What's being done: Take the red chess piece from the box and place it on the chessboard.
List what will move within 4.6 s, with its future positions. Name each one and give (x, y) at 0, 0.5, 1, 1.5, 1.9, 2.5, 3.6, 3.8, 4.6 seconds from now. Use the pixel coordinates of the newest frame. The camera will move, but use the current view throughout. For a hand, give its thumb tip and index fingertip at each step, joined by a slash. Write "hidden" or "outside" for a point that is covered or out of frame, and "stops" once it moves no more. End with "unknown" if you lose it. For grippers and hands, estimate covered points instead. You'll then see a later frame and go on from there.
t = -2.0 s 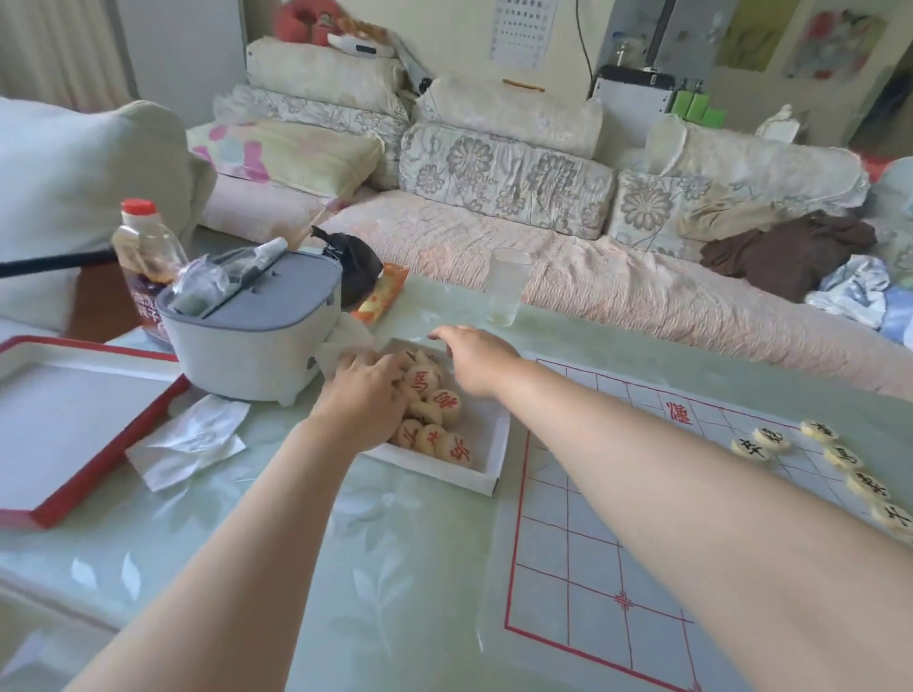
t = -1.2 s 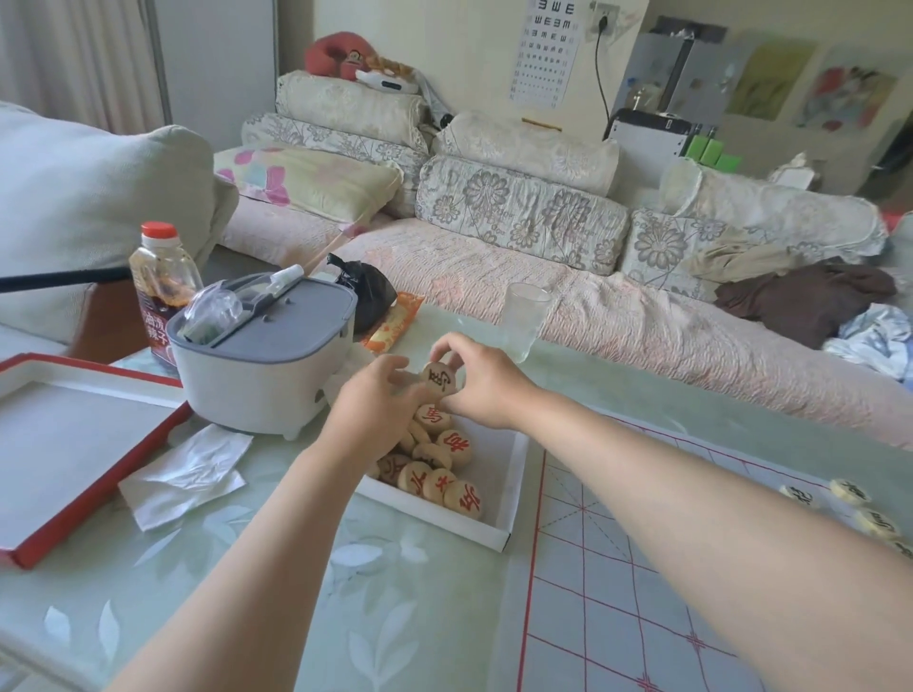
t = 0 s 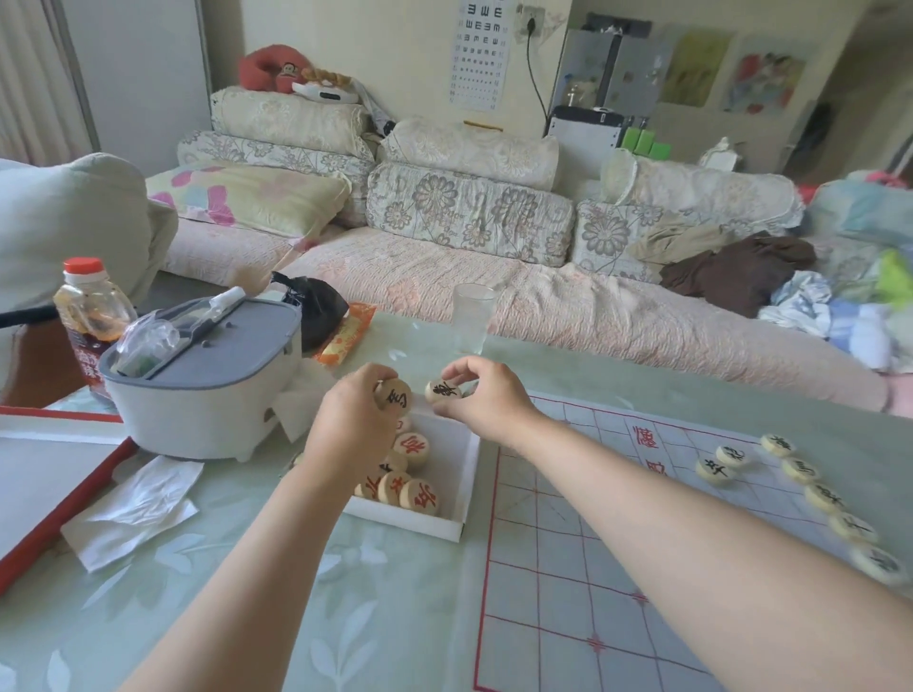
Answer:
black horse chess piece: (394, 395) (662, 515) outside outside outside outside hidden hidden hidden
black chariot chess piece: (442, 390) (756, 499) outside outside outside outside hidden hidden hidden
left hand: (389, 399)/(393, 368) (659, 513)/(670, 484) outside outside outside outside (389, 460)/(407, 436) (356, 462)/(377, 450) (388, 416)/(386, 406)
right hand: (432, 405)/(443, 380) (732, 497)/(738, 493) outside outside outside outside (453, 468)/(436, 460) (371, 461)/(390, 449) (413, 424)/(405, 408)

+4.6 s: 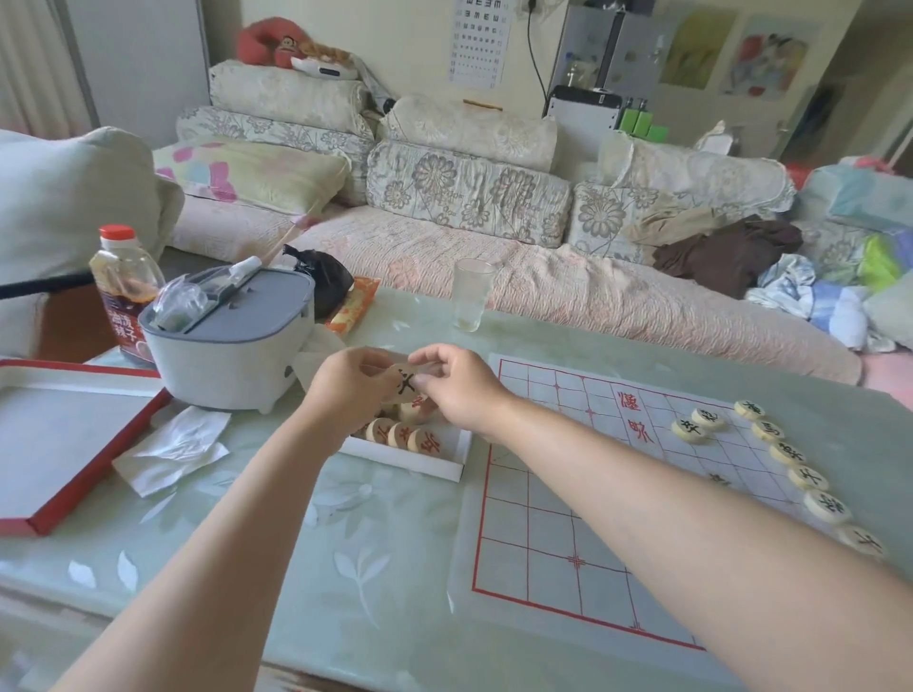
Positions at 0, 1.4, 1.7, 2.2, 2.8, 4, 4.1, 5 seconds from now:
black soldier chess piece: (405, 381) (704, 381) (670, 389) stops
red elephant chess piece: hidden (418, 404) (418, 404) (418, 404) (418, 404) (465, 393) (468, 393) (609, 494)
red horse chess piece: hidden hidden hidden hidden hidden (404, 383) (404, 382) (555, 477)
left hand: (397, 369)/(394, 362) (629, 410)/(620, 389) (611, 415)/(596, 396) (596, 386)/(587, 370) (403, 375)/(416, 367) (405, 408)/(406, 389) (406, 407)/(408, 389) (548, 463)/(564, 459)
right hand: (418, 379)/(411, 365) (697, 382)/(706, 380) (659, 389)/(672, 387) (628, 366)/(624, 364) (443, 398)/(433, 382) (454, 411)/(454, 379) (456, 412)/(456, 379) (606, 517)/(599, 470)

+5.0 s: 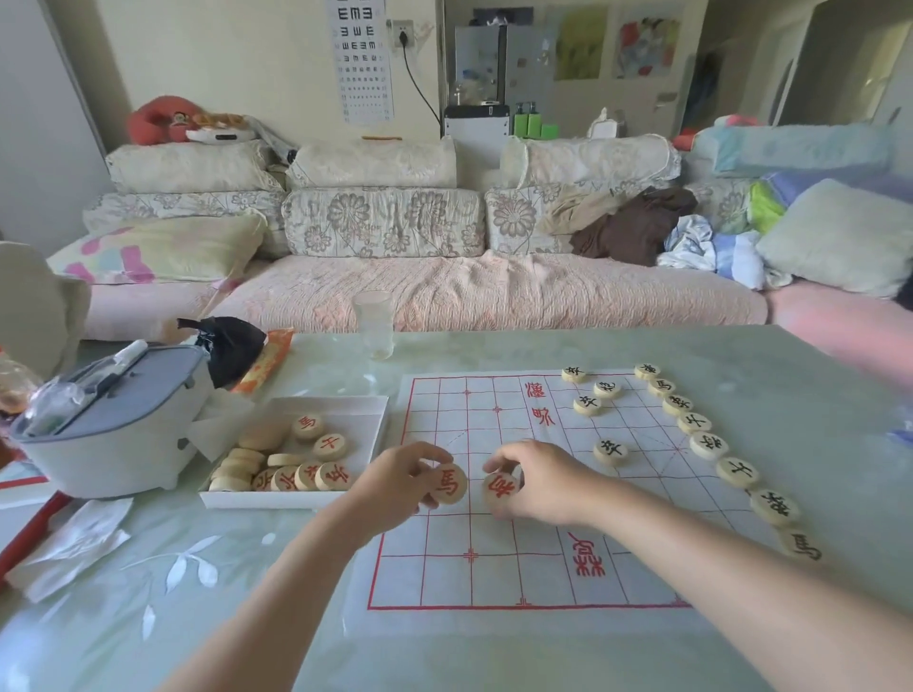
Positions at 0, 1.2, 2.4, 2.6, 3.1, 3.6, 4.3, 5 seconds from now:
red elephant chess piece: (501, 485) (412, 478) hidden hidden hidden (394, 514) stops
red horse chess piece: (448, 482) (345, 488) (379, 510) (384, 534) (383, 554) stops
red cannon chess piece: hidden hidden hidden hidden hidden hidden (316, 464) (441, 384)
red soldier chess piece: hidden hidden hidden hidden hidden hidden (272, 442) (366, 420)
left hand: (431, 471)/(448, 464) (357, 507)/(357, 463) (371, 508)/(366, 506) (363, 525)/(360, 515) (306, 488)/(316, 461) (272, 476)/(297, 448) (258, 429)/(264, 422) (356, 404)/(359, 402)
right hand: (490, 508)/(486, 465) (393, 478)/(405, 474) (369, 536)/(379, 510) (369, 560)/(382, 526) (357, 524)/(370, 525) (335, 480)/(307, 448) (332, 470)/(303, 446) (428, 394)/(432, 383)

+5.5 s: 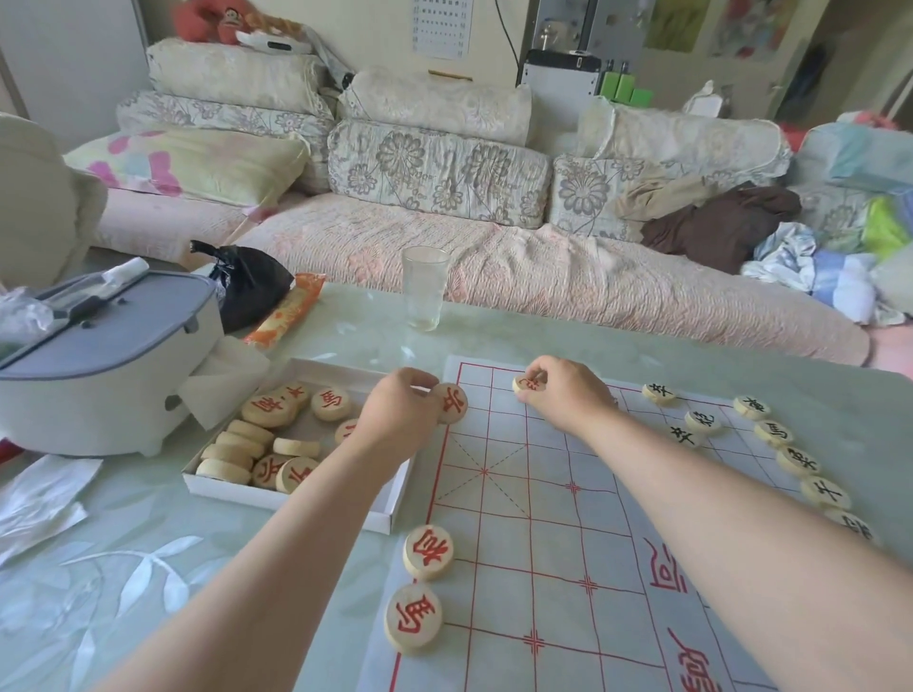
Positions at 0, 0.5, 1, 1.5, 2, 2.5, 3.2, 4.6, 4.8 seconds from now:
red soldier chess piece: (449, 402) (486, 420) (595, 470) (576, 483) stops
red advisor chess piece: (349, 431) (349, 431) (349, 431) (349, 431) (349, 431) (354, 434) (428, 387) hidden hidden
red soldier chess piece: (298, 475) (298, 475) (298, 475) (298, 475) (304, 477) (311, 479) (349, 457) (369, 429) (387, 421)
left hand: (430, 389)/(434, 377) (486, 404)/(469, 396) (481, 507)/(486, 488) (467, 524)/(472, 522) (325, 448)/(338, 431) (303, 461)/(309, 459) (329, 439)/(340, 436) (320, 436)/(334, 421) (315, 431)/(321, 434)
right hand: (520, 387)/(527, 382) (503, 434)/(499, 411) (597, 490)/(607, 468) (572, 481)/(576, 475) (435, 458)/(417, 443) (352, 454)/(348, 408) (414, 396)/(426, 381) (343, 444)/(368, 413) (364, 434)/(387, 406)

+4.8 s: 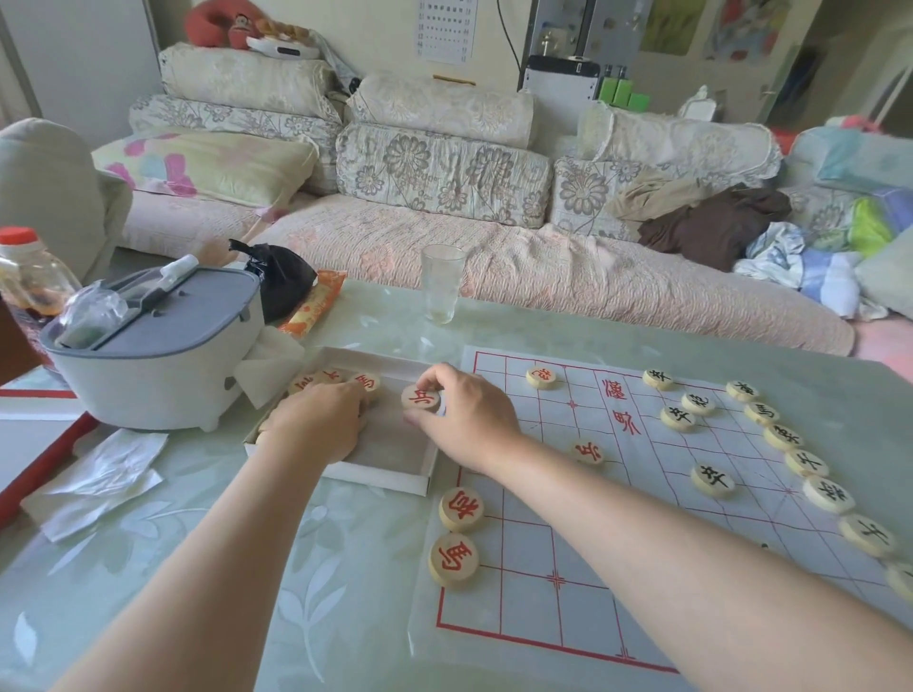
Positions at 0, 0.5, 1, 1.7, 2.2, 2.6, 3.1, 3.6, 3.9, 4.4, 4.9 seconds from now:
red soldier chess piece: (421, 398) (572, 390) (573, 394) stops
black soldier chess piece: hidden (437, 377) (532, 409) (673, 467) (780, 609) (779, 665) (790, 675) stops
red soldier chess piece: (323, 443) (323, 443) (323, 443) (323, 443) (323, 443) (323, 443) (323, 443) (323, 443) (323, 443) (348, 436) (398, 415)
left hand: (356, 408)/(360, 411) (453, 375)/(434, 357) (561, 418)/(548, 386) (710, 489)/(697, 476) (755, 633)/(745, 595) (752, 641)/(742, 600) (608, 512)/(604, 501) (338, 424)/(352, 409) (282, 429)/(301, 416) (291, 432)/(301, 431) (323, 394)/(344, 386)
right hand: (403, 408)/(421, 384) (563, 390)/(578, 387) (572, 372)/(567, 391) (723, 497)/(702, 469) (844, 681)/(843, 626) outside (640, 533)/(629, 532) (396, 443)/(379, 437) (355, 445)/(320, 428) (340, 445)/(341, 423) (391, 440)/(387, 399)

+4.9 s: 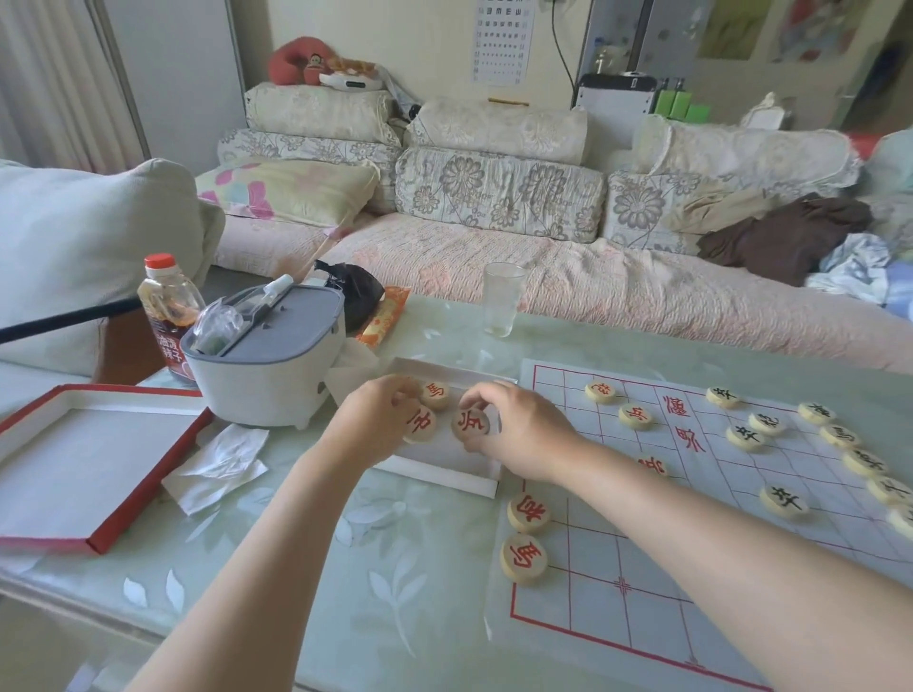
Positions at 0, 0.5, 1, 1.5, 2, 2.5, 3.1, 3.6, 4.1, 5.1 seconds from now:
red soldier chess piece: (471, 422) (588, 427) (662, 383) (622, 376) stops
red general chess piece: (417, 421) (500, 423) (545, 405) (537, 403) (542, 399) (539, 421) hidden hidden hidden (537, 442)
red horse chess piece: (435, 392) (435, 392) (435, 392) (435, 392) (435, 392) (435, 392) (433, 390) (431, 388) (450, 389) (548, 367)
red advisor chess piece: hidden (377, 425) (377, 425) (377, 425) (377, 425) (377, 425) (377, 425) (380, 423) (394, 422) (507, 396)
left hand: (405, 400)/(422, 394) (513, 450)/(514, 411) (557, 413)/(543, 386) (550, 420)/(545, 380) (557, 416)/(549, 387) (530, 433)/(532, 407) (463, 414)/(468, 392) (359, 416)/(384, 397) (380, 408)/(387, 404) (498, 384)/(497, 373)
right hand: (465, 445)/(461, 407) (575, 444)/(582, 423) (649, 382)/(658, 380) (614, 372)/(621, 375) (538, 402)/(537, 389) (535, 436)/(544, 423) (520, 402)/(522, 410) (422, 391)/(423, 380) (438, 399)/(447, 378) (535, 374)/(546, 364)

